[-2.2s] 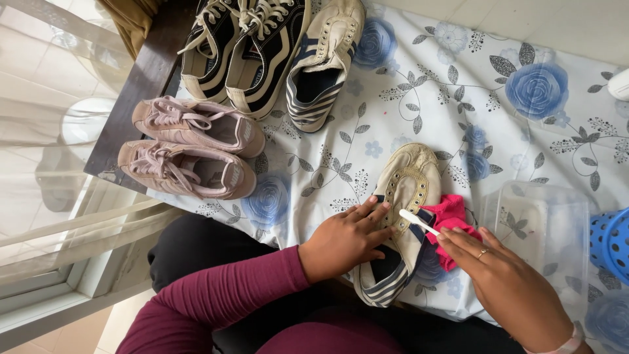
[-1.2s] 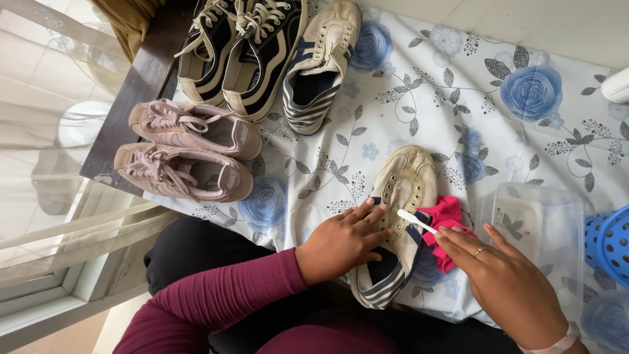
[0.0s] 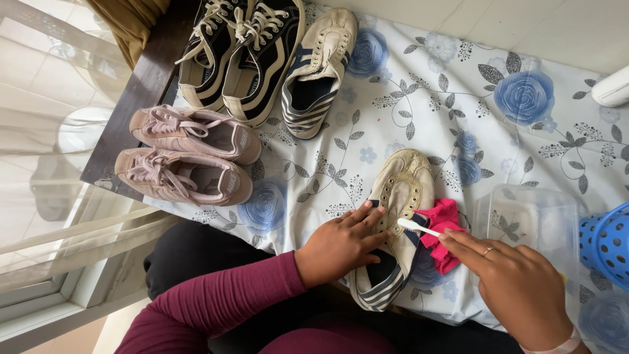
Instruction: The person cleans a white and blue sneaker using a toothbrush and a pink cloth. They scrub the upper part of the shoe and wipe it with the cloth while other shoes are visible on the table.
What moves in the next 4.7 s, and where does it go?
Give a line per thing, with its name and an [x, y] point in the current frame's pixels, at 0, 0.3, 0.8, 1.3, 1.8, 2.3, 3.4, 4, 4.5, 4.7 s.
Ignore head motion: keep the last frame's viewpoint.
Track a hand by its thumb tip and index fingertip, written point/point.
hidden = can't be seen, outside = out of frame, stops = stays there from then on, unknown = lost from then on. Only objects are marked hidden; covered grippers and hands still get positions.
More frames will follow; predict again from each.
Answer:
white and yellow toothbrush: [432, 233] [432, 227] [429, 229] [432, 228] [423, 241] [427, 235] [423, 241] [425, 238] [423, 247] [430, 239]
right hand: [499, 264]/[447, 236] [493, 263]/[447, 233] [490, 267]/[443, 234] [492, 269]/[444, 233] [482, 283]/[434, 245] [484, 276]/[440, 239] [485, 280]/[435, 246] [484, 278]/[438, 244] [486, 286]/[435, 253] [489, 278]/[441, 245]

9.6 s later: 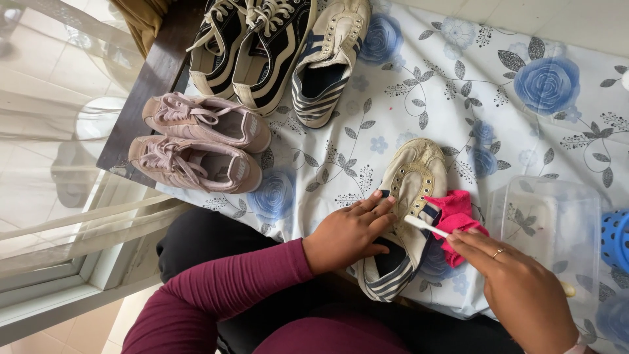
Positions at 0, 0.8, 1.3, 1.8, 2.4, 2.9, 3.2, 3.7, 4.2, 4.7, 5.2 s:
white and yellow toothbrush: [439, 232] [436, 230] [440, 227] [443, 226] [442, 222] [443, 221] [472, 208] [544, 236] [519, 254] [519, 229] [543, 259]
pink cloth: [457, 219] [457, 219] [457, 219] [457, 219] [457, 219] [457, 219] [457, 219] [457, 219] [457, 219] [471, 229] [456, 208]
left hand: [385, 250]/[393, 216] [384, 251]/[397, 227] [384, 251]/[398, 229] [385, 251]/[399, 227] [385, 252]/[398, 227] [385, 252]/[399, 227] [397, 258]/[399, 228] [506, 309]/[522, 245] [506, 298]/[516, 291] [482, 271]/[508, 220] [438, 205]/[440, 205]
right hand: [506, 275]/[452, 238] [496, 273]/[449, 238] [500, 265]/[452, 235] [503, 271]/[455, 233] [499, 269]/[454, 230] [500, 267]/[455, 228] [520, 273]/[489, 220] [592, 300]/[569, 252] [579, 290]/[571, 290] [536, 271]/[558, 246] [458, 245]/[462, 223]

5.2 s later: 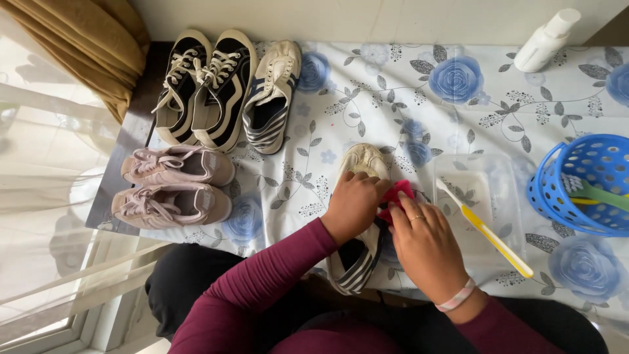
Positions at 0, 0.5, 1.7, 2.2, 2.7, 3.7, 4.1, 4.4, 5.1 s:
left hand: [378, 197]/[379, 197] [350, 211]/[351, 204] [352, 229]/[348, 194] [351, 228]/[349, 194] [352, 233]/[352, 192] stops
right hand: [394, 226]/[392, 206] [369, 208]/[367, 205] [373, 207]/[366, 205] [370, 208]/[365, 205] [368, 222]/[359, 221] [369, 214]/[360, 209] [366, 204]/[367, 199] [367, 208]/[367, 201] [366, 210]/[366, 204]

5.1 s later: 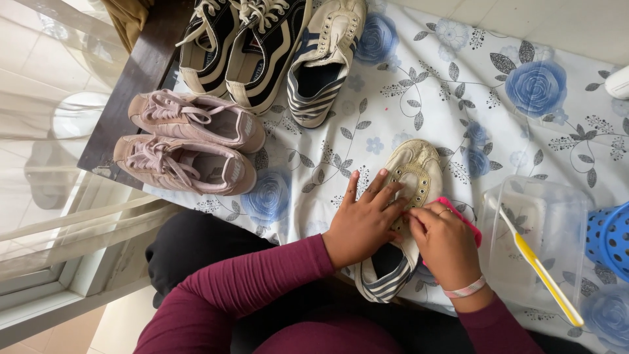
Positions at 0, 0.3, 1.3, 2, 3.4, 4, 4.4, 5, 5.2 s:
white and yellow toothbrush: [533, 259] [533, 259] [533, 259] [533, 259] [533, 259] [522, 246] [532, 249] [524, 252] [525, 253]
left hand: [398, 241]/[404, 201] [397, 241]/[404, 200] [397, 238]/[406, 195] [397, 239]/[407, 197] [440, 272]/[446, 216] [494, 274]/[497, 266] [490, 283]/[513, 256] [500, 293]/[512, 231] [495, 293]/[506, 229]
right hand: [413, 218]/[412, 212] [417, 210]/[418, 206] [416, 218]/[413, 211] [412, 234]/[404, 228] [450, 248]/[445, 228] [535, 276]/[537, 257] [550, 273]/[549, 249] [531, 275]/[527, 244] [527, 283]/[532, 246]

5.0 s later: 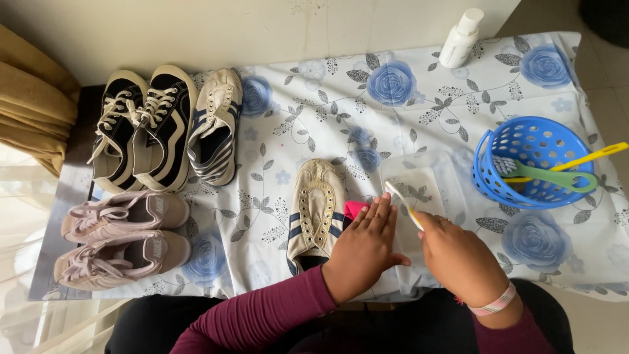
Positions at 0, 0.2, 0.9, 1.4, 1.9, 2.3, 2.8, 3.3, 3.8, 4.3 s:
white and yellow toothbrush: [417, 219] [416, 221] [410, 217] [413, 215] [424, 216] [364, 248] [335, 241] stops
left hand: [409, 263]/[394, 207] [408, 264]/[391, 207] [406, 265]/[388, 208] [407, 265]/[390, 207] [406, 266]/[389, 208] [333, 259]/[304, 209] [306, 253]/[291, 220] [296, 243]/[286, 222] [318, 274]/[302, 234] [311, 271]/[301, 240]
right hand: [424, 237]/[414, 213] [423, 245]/[416, 212] [434, 257]/[412, 216] [432, 253]/[415, 209] [440, 243]/[421, 205] [376, 274]/[360, 245] [356, 265]/[329, 231] [357, 265]/[330, 233] [361, 263]/[333, 236] [371, 271]/[336, 244]

